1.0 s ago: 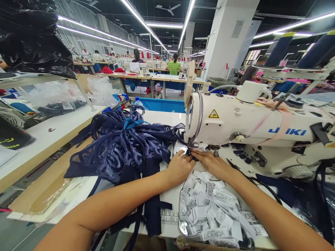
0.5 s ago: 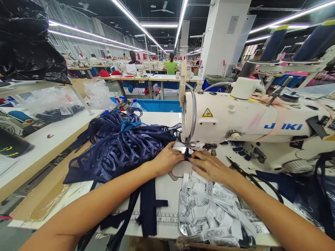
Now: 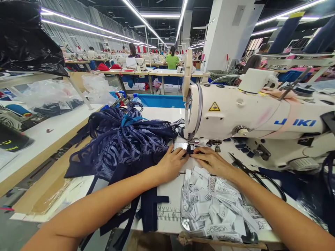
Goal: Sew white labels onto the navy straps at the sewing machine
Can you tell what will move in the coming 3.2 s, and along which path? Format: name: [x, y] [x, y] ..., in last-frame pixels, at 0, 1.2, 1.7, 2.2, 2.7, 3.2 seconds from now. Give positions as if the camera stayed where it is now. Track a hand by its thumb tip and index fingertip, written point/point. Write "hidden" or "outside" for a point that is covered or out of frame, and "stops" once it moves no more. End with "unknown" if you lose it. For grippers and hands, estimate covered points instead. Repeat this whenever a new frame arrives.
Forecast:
navy lace bra with strap: [157, 138] [156, 134] [157, 134] [157, 133] stops
left hand: [178, 166]/[189, 157] [180, 160]/[188, 158] [179, 157]/[187, 154] [178, 151]/[179, 149] [180, 149]/[185, 145] [182, 149]/[185, 144]
right hand: [198, 159]/[190, 157] [198, 160]/[189, 157] [196, 160]/[190, 153] [197, 155]/[196, 150] [207, 161]/[201, 164] [201, 161]/[199, 165]

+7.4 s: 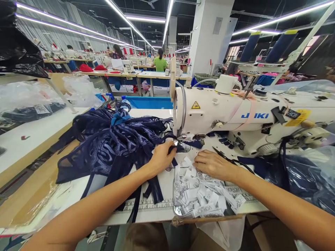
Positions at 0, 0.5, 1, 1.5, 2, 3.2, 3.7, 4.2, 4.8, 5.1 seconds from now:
navy lace bra with strap: [149, 159] [145, 153] [141, 155] [142, 154] [148, 149] [150, 146] [149, 152] stops
white printed label: hidden [197, 160] [174, 159] [172, 159] [174, 154] [175, 143] stops
left hand: [173, 150]/[175, 152] [175, 154]/[170, 158] [179, 156]/[174, 162] [177, 158]/[173, 162] [177, 158]/[173, 161] [177, 153]/[176, 157] [179, 157]/[176, 159] [178, 156]/[175, 160] [179, 160]/[177, 162] [178, 160]/[176, 163]
right hand: [197, 166]/[196, 169] [205, 155]/[204, 160] [180, 155]/[182, 159] [178, 154]/[181, 158] [177, 156]/[180, 158] unknown

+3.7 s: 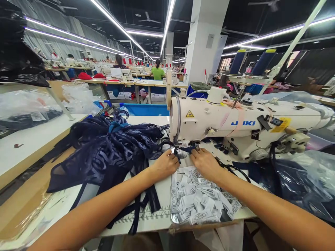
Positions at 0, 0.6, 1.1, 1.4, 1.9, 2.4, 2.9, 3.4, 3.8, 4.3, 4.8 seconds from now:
right hand: [197, 158]/[195, 161] [185, 159]/[187, 163] [183, 157]/[181, 160] [182, 159]/[181, 161] [184, 159]/[183, 162] [181, 156]/[182, 160] [181, 158]/[183, 162] [181, 158]/[182, 163] [183, 163]/[179, 167] [189, 161]/[179, 159] [190, 159]/[178, 157]

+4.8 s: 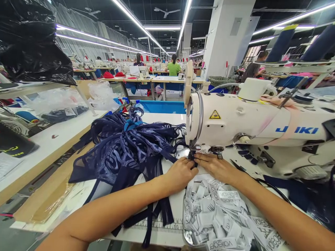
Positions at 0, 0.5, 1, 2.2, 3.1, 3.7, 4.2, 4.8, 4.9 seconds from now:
navy lace bra with strap: [158, 157] [158, 157] [159, 155] [160, 152] [158, 153] [157, 151] [159, 148] [160, 145] [161, 146]
left hand: [189, 173]/[191, 173] [191, 171]/[193, 171] [193, 168]/[194, 169] [188, 162]/[188, 163] [182, 168]/[178, 167] [182, 164]/[182, 163] [184, 167]/[189, 165] stops
right hand: [207, 164]/[193, 161] [204, 163]/[194, 159] [206, 161]/[193, 157] [200, 164]/[192, 162] stops

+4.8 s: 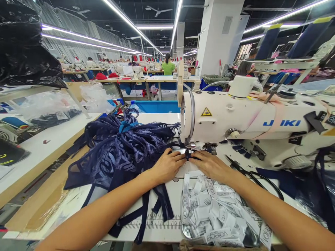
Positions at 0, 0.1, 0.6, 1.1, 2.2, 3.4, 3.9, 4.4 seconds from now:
navy lace bra with strap: [156, 145] [156, 145] [155, 143] [155, 138] stops
left hand: [180, 165]/[187, 162] [180, 164]/[186, 162] [178, 159]/[185, 156] [179, 155]/[180, 151] [180, 153]/[183, 148] [162, 193]/[165, 194] [156, 172]/[166, 174] [179, 163]/[169, 174]
right hand: [198, 162]/[189, 161] [197, 162]/[189, 161] [196, 161]/[189, 157] [199, 165]/[199, 162] [201, 164]/[199, 169] [213, 160]/[201, 159] [214, 164]/[214, 170] [202, 173]/[202, 176]

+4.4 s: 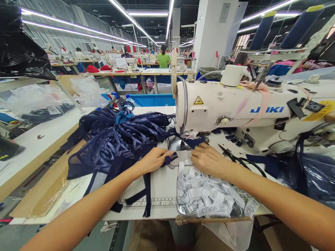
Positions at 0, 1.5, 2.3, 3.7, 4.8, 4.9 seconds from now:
navy lace bra with strap: [139, 157] [87, 218] stops
white printed label: hidden [225, 193] [215, 206] [203, 213] [204, 206] [204, 207]
left hand: [174, 152]/[165, 162] [218, 208]/[207, 203] [222, 216]/[211, 209] [201, 206]/[202, 214] [206, 203]/[201, 205] [204, 203]/[201, 204]
right hand: [195, 161]/[195, 163] [242, 184]/[238, 184] [226, 193]/[221, 194] [208, 206]/[208, 208] [213, 199]/[212, 202] [211, 199]/[213, 205]

